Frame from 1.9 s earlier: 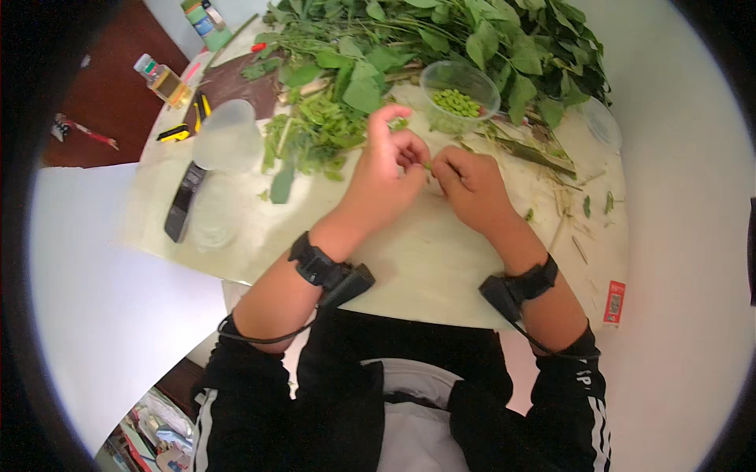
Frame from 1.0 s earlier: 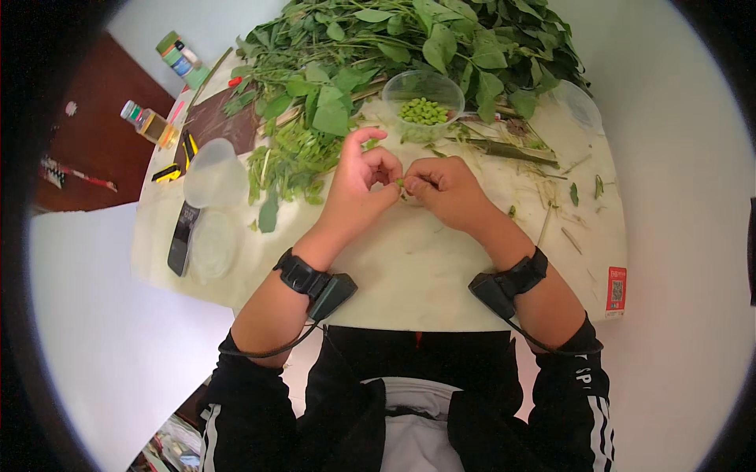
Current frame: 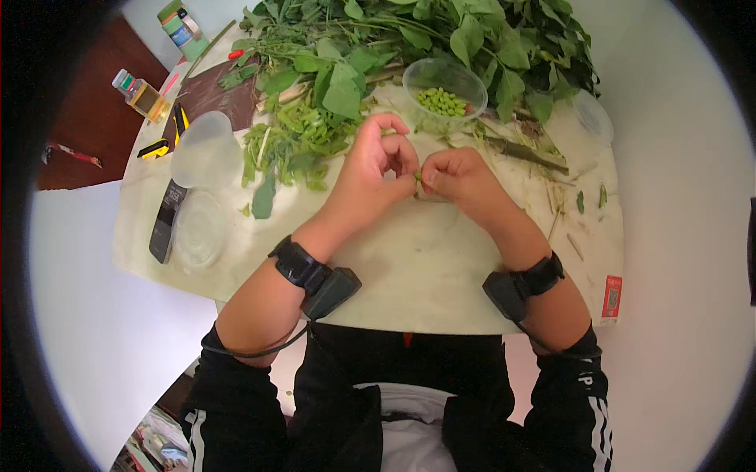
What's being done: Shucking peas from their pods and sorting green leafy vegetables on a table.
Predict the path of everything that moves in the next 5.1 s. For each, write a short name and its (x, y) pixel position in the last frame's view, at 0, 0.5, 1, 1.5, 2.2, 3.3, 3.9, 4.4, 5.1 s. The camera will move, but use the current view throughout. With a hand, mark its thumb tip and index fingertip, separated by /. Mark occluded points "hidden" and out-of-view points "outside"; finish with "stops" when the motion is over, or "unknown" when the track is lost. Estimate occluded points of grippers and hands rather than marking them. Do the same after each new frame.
small green pea pod: (418, 176) (419, 176) (416, 184) (426, 185) (409, 170) (411, 170) (412, 167) (424, 193) (427, 200)
left hand: (416, 182)/(406, 133) (414, 179)/(404, 121) (413, 175)/(401, 129) (424, 182)/(414, 133) (405, 176)/(390, 135) (347, 124)/(344, 117) (409, 164)/(405, 180) (422, 198)/(408, 209) (428, 207)/(412, 221)
right hand: (420, 183)/(424, 194) (425, 176)/(425, 190) (421, 179)/(424, 196) (429, 172)/(436, 194) (420, 177)/(422, 168) (414, 180)/(418, 173) (417, 176)/(414, 173) (426, 202)/(432, 198) (433, 216)/(437, 210)

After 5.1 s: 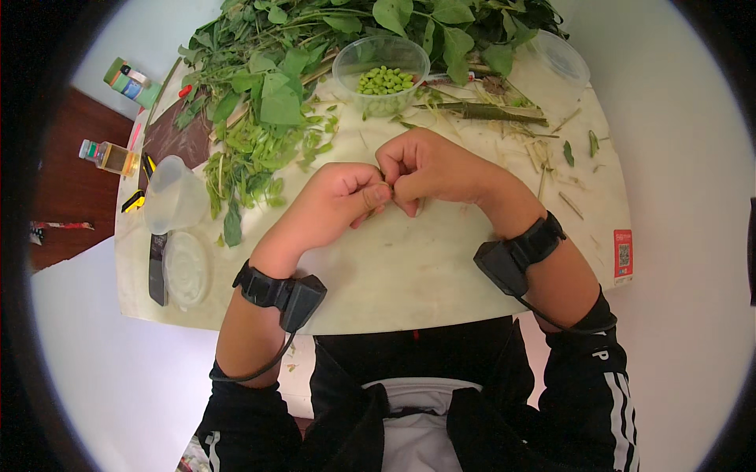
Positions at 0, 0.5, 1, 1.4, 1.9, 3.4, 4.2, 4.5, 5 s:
small green pea pod: (387, 183) (376, 158) (382, 171) (378, 172) (373, 159) (382, 154) hidden hidden hidden
left hand: (390, 191)/(377, 210) (380, 171)/(365, 186) (380, 179)/(371, 195) (375, 172)/(374, 197) (365, 156)/(368, 187) (371, 158)/(376, 165) (377, 154)/(372, 165) (332, 115)/(354, 154) (357, 122)/(377, 166)
right hand: (397, 200)/(400, 192) (384, 160)/(395, 157) (387, 180)/(395, 176) (404, 154)/(411, 154) (390, 138)/(399, 145) (381, 138)/(384, 152) (350, 20)/(354, 33) (353, 81)/(345, 69) (389, 95)/(380, 84)

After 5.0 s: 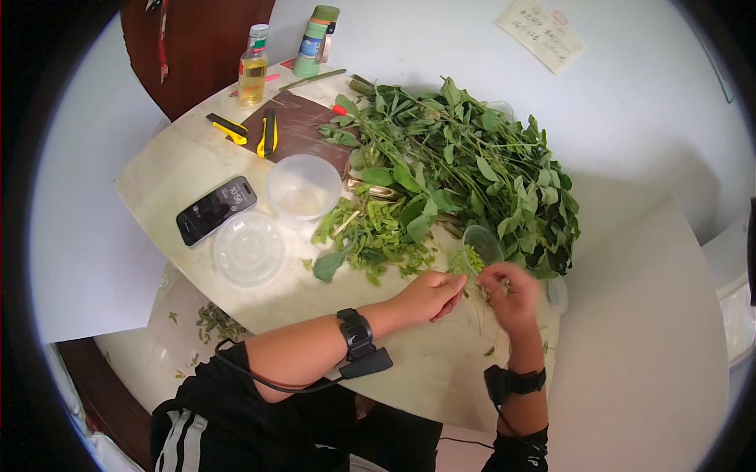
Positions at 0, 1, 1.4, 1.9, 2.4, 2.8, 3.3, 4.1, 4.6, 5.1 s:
empty translucent plastic container: (304, 190) (304, 190) (304, 190) (304, 190) (304, 190) (304, 190) (304, 190) (306, 209) (311, 215) (311, 215)
leafy bean stem with a wilted leaf tuft: hidden (439, 140) (482, 132) (503, 135) (373, 121) (325, 141) stops
branching bean stem with broad leaves: hidden hidden hidden hidden hidden hidden hidden hidden (464, 151) (516, 115)
left hand: (465, 280)/(452, 308) (455, 313)/(453, 312) (448, 310)/(452, 308) (446, 308)/(445, 309) (447, 310)/(449, 310) (448, 315)/(452, 309) (465, 314)/(478, 290) (445, 325)/(458, 318) (447, 321)/(452, 319) (440, 323)/(442, 321)
right hand: (488, 278)/(489, 270) (457, 133)/(460, 130) (514, 123)/(511, 124) (539, 121)/(533, 121) (394, 90)/(395, 92) (427, 132)/(431, 128) (337, 154)/(351, 148) (335, 204)/(336, 190) (473, 140)/(479, 130) (547, 89)/(552, 98)

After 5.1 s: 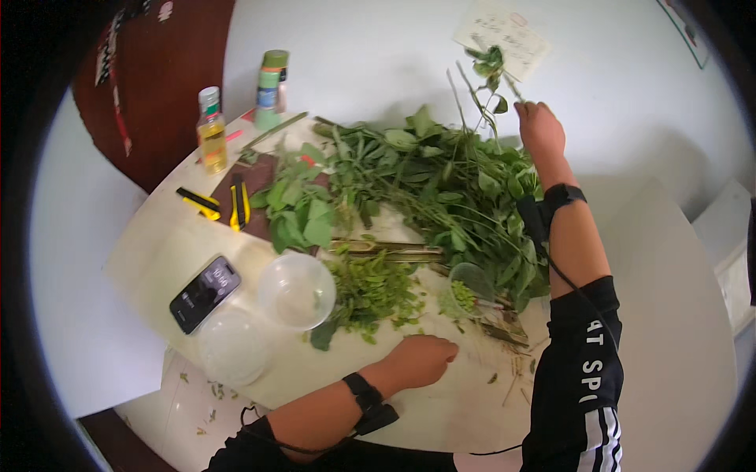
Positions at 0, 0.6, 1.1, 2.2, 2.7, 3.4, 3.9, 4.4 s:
branching bean stem with broad leaves: (490, 136) (594, 155) (606, 161) (457, 205) (348, 219) stops
long bean stem with a dangling leaf: hidden hidden hidden hidden hidden hidden (451, 211) (495, 157)
bushy bunch of leafy bean stems: hidden hidden hidden hidden hidden (460, 229) (471, 226) (474, 184)
right hand: (518, 105)/(525, 112) (670, 105)/(664, 108) (691, 129)/(681, 118) (440, 70)/(440, 67) (319, 124)/(337, 102) (486, 218)/(498, 202) (426, 223)/(431, 216) (518, 151)/(519, 147)

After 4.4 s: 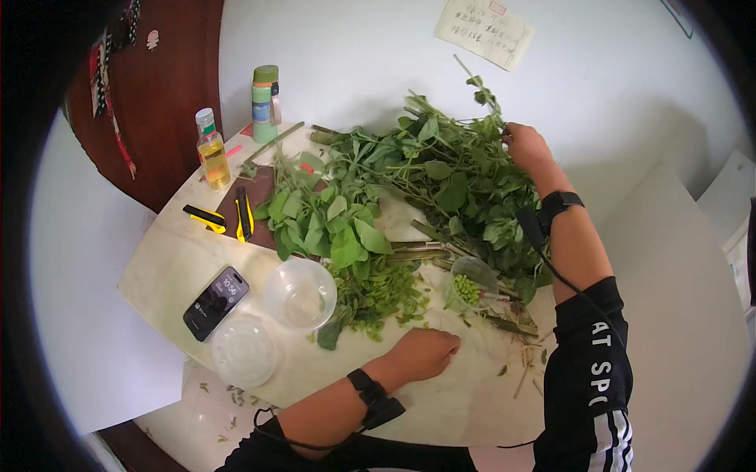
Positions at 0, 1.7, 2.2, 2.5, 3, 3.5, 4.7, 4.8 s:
clear plastic bowl of shelled peas: (469, 284) (469, 284) (465, 285) (443, 296) (421, 345) (436, 343) stops
long bean stem with a dangling leaf: (484, 147) (669, 191) (671, 235) (662, 246) (655, 268) (634, 269) (601, 273) (605, 267)
bushy bunch of leafy bean stems: (467, 177) (647, 191) (644, 231) (628, 243) (613, 265) (587, 259) (558, 259) (549, 256)
left hand: (447, 354)/(449, 351) (433, 349)/(437, 346) (450, 315)/(449, 298) (440, 312)/(435, 299) (407, 365)/(404, 355) (429, 340)/(424, 317) (585, 230)/(581, 225) (572, 219)/(566, 223)
right hand: (507, 139)/(507, 135) (697, 151)/(703, 149) (708, 204)/(707, 197) (704, 193)/(699, 184) (696, 204)/(691, 185) (672, 201)/(669, 190) (626, 231)/(610, 228) (637, 230)/(622, 231)

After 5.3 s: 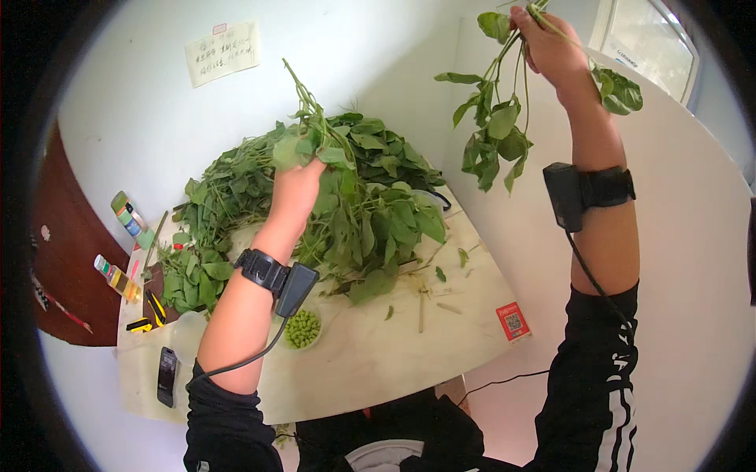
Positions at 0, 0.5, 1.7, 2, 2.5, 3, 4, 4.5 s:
long bean stem with a dangling leaf: (499, 100) (471, 95) (473, 161) (465, 96) (114, 182) (175, 245) (187, 273) (187, 273)
bushy bunch of leafy bean stems: (343, 195) (346, 202) (338, 210) (356, 214) (324, 194) (283, 249) (370, 171) (355, 118)
left hand: (326, 150)/(322, 146) (337, 157)/(329, 147) (324, 166)/(322, 155) (345, 176)/(331, 151) (343, 190)/(338, 175) (303, 191)/(303, 171) (317, 206)/(306, 184) (319, 210)/(301, 180)
right hand: (514, 14)/(512, 30) outside/(523, 0) (557, 51)/(538, 36) outside (124, 58)/(132, 65) (145, 200)/(157, 193) (365, 59)/(388, 68) outside

